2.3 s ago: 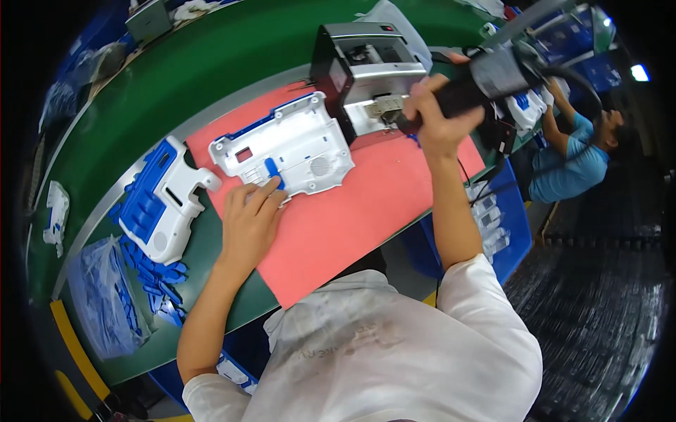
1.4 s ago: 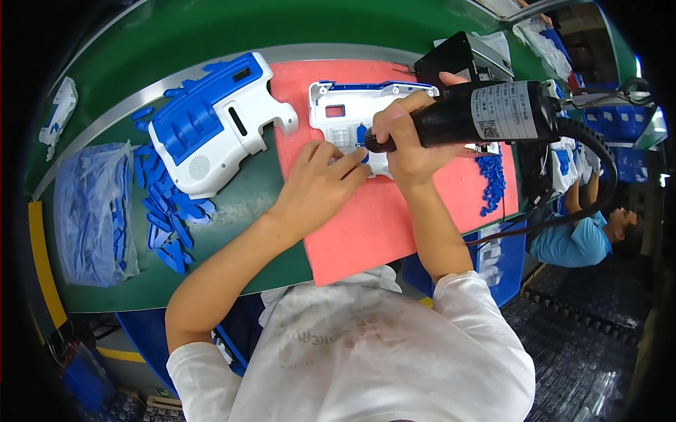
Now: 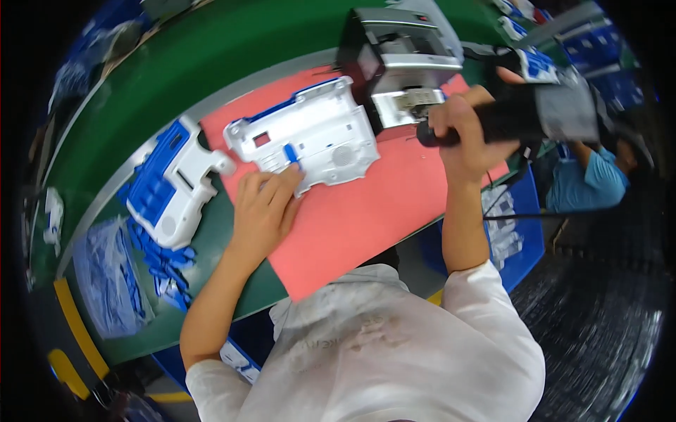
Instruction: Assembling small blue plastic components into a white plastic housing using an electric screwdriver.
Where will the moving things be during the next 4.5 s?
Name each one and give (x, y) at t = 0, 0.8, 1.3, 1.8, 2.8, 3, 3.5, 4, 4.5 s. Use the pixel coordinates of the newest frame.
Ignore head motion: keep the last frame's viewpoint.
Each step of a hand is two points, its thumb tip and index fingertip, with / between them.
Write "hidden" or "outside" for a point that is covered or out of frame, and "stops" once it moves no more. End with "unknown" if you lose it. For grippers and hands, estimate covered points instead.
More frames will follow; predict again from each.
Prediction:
black electric screwdriver: (512, 116) (375, 114) (417, 123) (548, 54) (388, 97) (381, 109) (376, 143) (384, 122) (519, 160)
white and blue plastic housing: (304, 137) (320, 125) (335, 128) (318, 135) (320, 122) (325, 123) (333, 123) (321, 116) (259, 55)
left hand: (294, 201)/(298, 171) (304, 200)/(305, 175) (305, 197)/(307, 166) (301, 201)/(302, 169) (304, 197)/(307, 170) (304, 198)/(306, 172) (304, 200)/(305, 174) (305, 196)/(303, 170) (222, 39)/(224, 44)
right hand: (447, 98)/(496, 61) (294, 145)/(319, 92) (358, 115)/(420, 50) (512, 28)/(556, 32) (301, 133)/(331, 73) (298, 138)/(326, 81) (302, 154)/(318, 115) (316, 142)/(355, 85) (459, 166)/(488, 120)

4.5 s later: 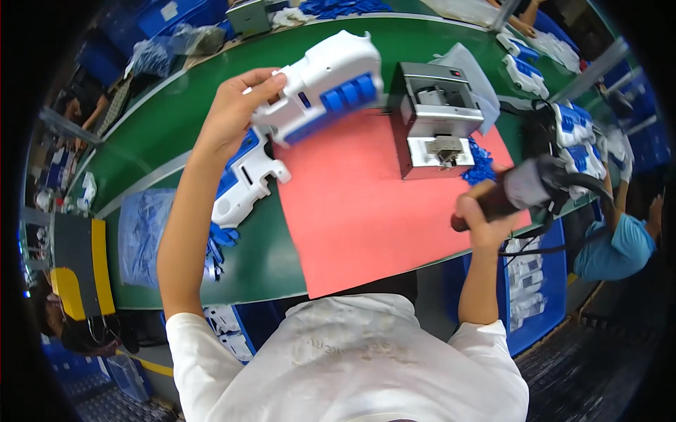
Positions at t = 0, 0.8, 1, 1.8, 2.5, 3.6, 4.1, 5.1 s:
black electric screwdriver: (512, 193) (441, 110) stops
white and blue plastic housing: (319, 90) (286, 71) stops
white and blue plastic housing: (243, 179) (240, 181) (240, 172) (307, 198) stops
flat blue plastic strip: hidden hidden hidden hidden hidden (274, 209) (296, 201) (306, 200)
small blue plastic button: hidden hidden hidden hidden (305, 206) (304, 219) stops
left hand: (288, 77)/(289, 80) (252, 198)/(256, 127) (243, 191)/(240, 118) (259, 253)/(256, 226) (235, 182)/(231, 173) (267, 208)/(279, 182) (289, 220)/(294, 209) (302, 213)/(297, 200)
right hand: (463, 199)/(492, 161) (459, 196)/(461, 184) (454, 202)/(457, 194) (476, 184)/(476, 176) (314, 210)/(307, 198) (303, 201)/(298, 192) (311, 207)/(310, 197) (314, 189)/(311, 186)

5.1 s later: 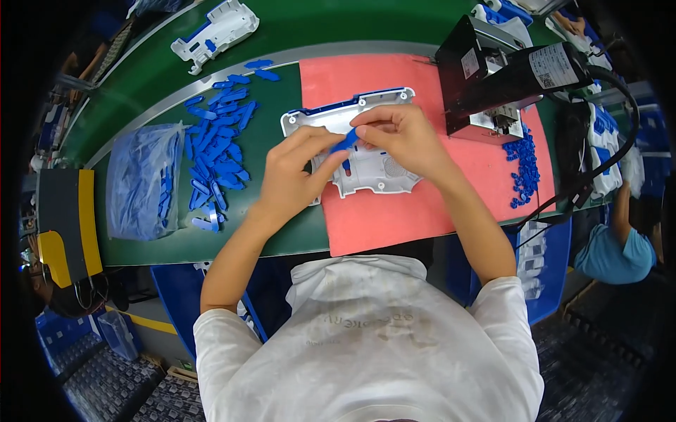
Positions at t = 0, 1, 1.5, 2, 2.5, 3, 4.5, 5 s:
black electric screwdriver: (523, 76) (523, 76) (523, 76) (523, 76) (523, 76) (523, 76) (593, 117) (454, 33)
white and blue plastic housing: (351, 142) (355, 139) (357, 139) (357, 139) (358, 140) (360, 140) (391, 110) (380, 116)
flat blue plastic strip: (346, 140) (340, 158) (342, 157) (343, 156) (345, 157) (344, 159) (377, 128) (380, 126)
left hand: (341, 155)/(338, 139) (333, 200)/(344, 170) (334, 198)/(341, 172) (335, 198)/(343, 171) (335, 196)/(344, 167) (333, 195)/(340, 152) (359, 159)/(375, 134) (368, 160)/(378, 135)
right hand: (358, 129)/(352, 126) (371, 163)/(373, 155) (356, 177)/(362, 175) (352, 179)/(361, 180) (351, 180)/(360, 177) (351, 174)/(362, 177) (538, 94)/(567, 83) (405, 50)/(452, 20)

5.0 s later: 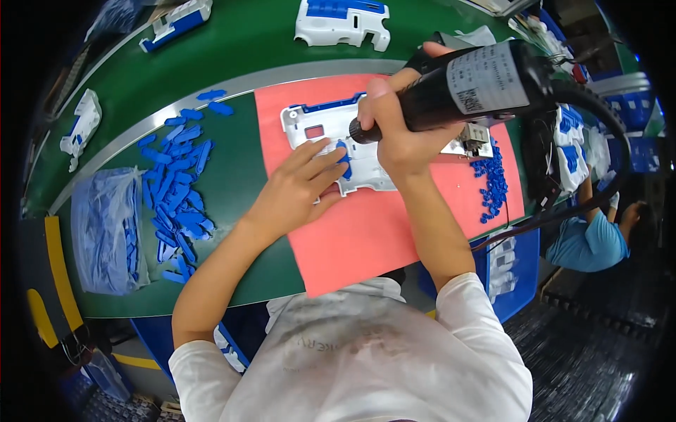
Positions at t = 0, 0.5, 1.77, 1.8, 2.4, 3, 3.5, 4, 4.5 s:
black electric screwdriver: (454, 92) (429, 86) (402, 92) (413, 91) (572, 174) (569, 163) (551, 167) (451, 124) (449, 123)
white and blue plastic housing: (343, 146) (347, 145) (349, 151) (349, 146) (366, 140) (366, 140) (366, 140) (346, 136) hidden
white and blue plastic housing: (341, 21) (341, 21) (341, 21) (341, 21) (264, 29) (158, 162) (162, 173) stops
flat blue plastic strip: (344, 159) (346, 160) (346, 166) (346, 162) (359, 162) (359, 162) (359, 162) (346, 161) hidden
left hand: (333, 195)/(342, 169) (337, 197)/(343, 171) (339, 200)/(344, 171) (340, 202)/(343, 171) (239, 56)/(262, 2) (160, 193)/(124, 129) (300, 208)/(299, 154) (336, 195)/(344, 167) unknown
right hand: (376, 84)/(433, 47) (355, 86)/(400, 48) (345, 100)/(386, 65) (352, 98)/(397, 62) (539, 134)/(567, 130) (533, 130)/(565, 116) (492, 135)/(537, 108) (377, 119)/(423, 81) (371, 119)/(411, 83)

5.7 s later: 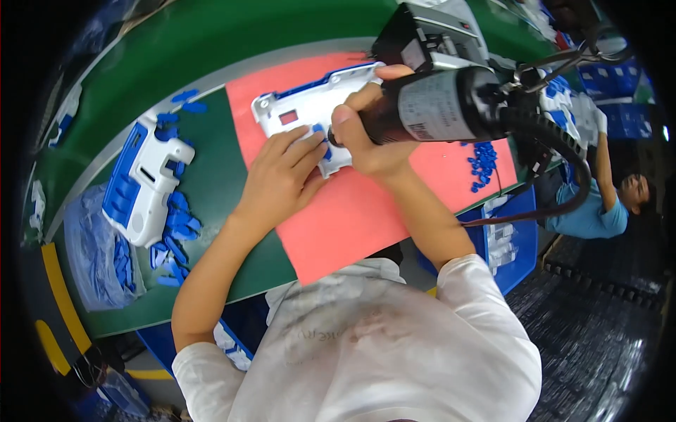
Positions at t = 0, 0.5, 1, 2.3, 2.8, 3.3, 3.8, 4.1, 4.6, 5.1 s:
black electric screwdriver: (423, 109) (532, 103) (411, 69) (580, 114) (527, 105) (533, 99) (472, 96) (419, 73) (414, 88) (550, 125)
white and blue plastic housing: (317, 118) (334, 116) (316, 124) (333, 119) (334, 116) (334, 118) (321, 118) (316, 125) (316, 121) (330, 118)
left hand: (316, 180)/(321, 148) (310, 177)/(316, 149) (316, 178)/(317, 135) (311, 182)/(316, 133) (309, 180)/(311, 131) (311, 179)/(314, 132) (317, 178)/(319, 132) (317, 177)/(318, 136) (316, 179)/(317, 139) (317, 180)/(318, 144)
right hand: (347, 106)/(381, 73) (500, 81)/(533, 69) (325, 87)/(360, 33) (567, 76)/(600, 92) (495, 85)/(528, 67) (495, 81)/(527, 65) (377, 91)/(438, 37) (321, 89)/(357, 38) (311, 108)/(344, 65) (529, 89)/(562, 81)

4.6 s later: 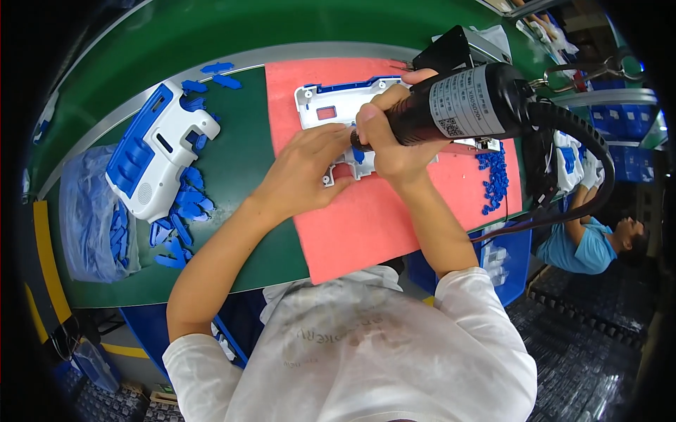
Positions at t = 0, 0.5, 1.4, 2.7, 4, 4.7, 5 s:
black electric screwdriver: (449, 108) (564, 163) (459, 110) (478, 147) (451, 48) stops
white and blue plastic housing: (354, 121) (386, 124) (364, 119) (370, 122) (402, 3) stops
white and blue plastic housing: (157, 151) (157, 151) (157, 151) (157, 151) (157, 151) (153, 132) (222, 106)
flat blue plastic strip: (358, 151) (366, 148) (360, 144) (360, 146) (374, 14) stops
left hand: (343, 178)/(353, 139) (343, 180)/(353, 144) (351, 181)/(361, 150) (346, 175)/(347, 148) (285, 119)/(276, 64) (161, 153)/(131, 63) (179, 144)/(151, 75)
right hand: (363, 107)/(407, 75) (560, 132)/(587, 130) (396, 111)/(443, 70) (434, 148)/(478, 119) (455, 163)/(457, 161) (509, 119)/(511, 122) (514, 88)/(516, 88)

